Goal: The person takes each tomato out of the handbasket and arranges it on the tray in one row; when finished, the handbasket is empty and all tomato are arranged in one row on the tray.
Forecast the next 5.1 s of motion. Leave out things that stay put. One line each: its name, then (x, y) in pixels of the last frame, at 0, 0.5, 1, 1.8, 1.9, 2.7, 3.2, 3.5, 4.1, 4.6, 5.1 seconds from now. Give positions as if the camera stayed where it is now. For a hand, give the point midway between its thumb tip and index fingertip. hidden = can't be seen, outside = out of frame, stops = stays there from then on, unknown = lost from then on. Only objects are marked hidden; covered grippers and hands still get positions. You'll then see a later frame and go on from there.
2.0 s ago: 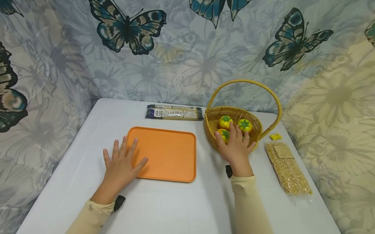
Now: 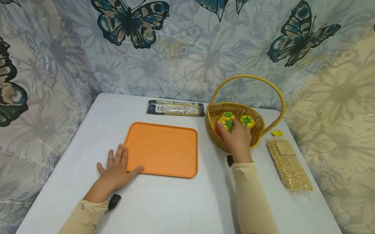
yellow-red tomato: (224, 126) (192, 140) (189, 144) stops
yellow-red tomato: (228, 117) (228, 117) (228, 117) (228, 117) (228, 117) (227, 119) (227, 118) (227, 119) (225, 110) (180, 131) (172, 140)
right hand: (231, 121) (196, 135) (192, 141) (215, 119) (221, 116) (233, 112) (232, 115) (232, 117) (230, 107) (183, 129) (174, 140)

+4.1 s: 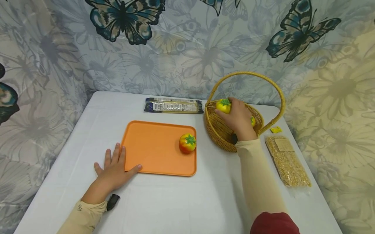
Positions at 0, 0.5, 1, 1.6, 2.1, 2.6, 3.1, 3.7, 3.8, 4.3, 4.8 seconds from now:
yellow-red tomato: (223, 107) (178, 129) (170, 139) (169, 143) stops
right hand: (228, 104) (181, 127) (172, 138) (171, 141) (217, 121) (244, 123) (243, 130) (242, 131) stops

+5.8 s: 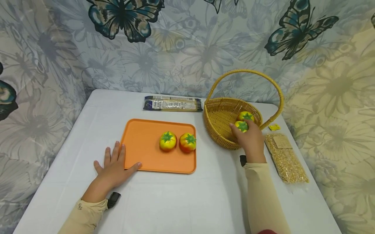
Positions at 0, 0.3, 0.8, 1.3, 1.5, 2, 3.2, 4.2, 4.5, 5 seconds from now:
yellow-red tomato: (241, 128) (231, 125) (188, 124) (158, 131) (150, 135) (147, 140) (150, 141) stops
right hand: (243, 121) (231, 118) (188, 118) (156, 127) (149, 132) (145, 139) (224, 102) (246, 113) stops

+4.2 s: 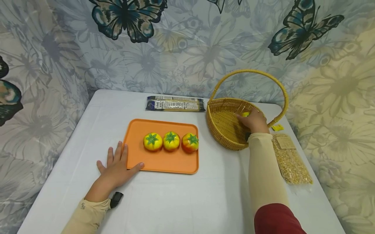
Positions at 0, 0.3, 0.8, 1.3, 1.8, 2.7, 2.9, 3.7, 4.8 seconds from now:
yellow-red tomato: (247, 117) (245, 118) (243, 119) (241, 119) (237, 112) (157, 120) (142, 125) (134, 128) (137, 130)
right hand: (249, 114) (250, 113) (248, 114) (243, 115) (237, 105) (155, 116) (139, 122) (131, 127) (142, 119)

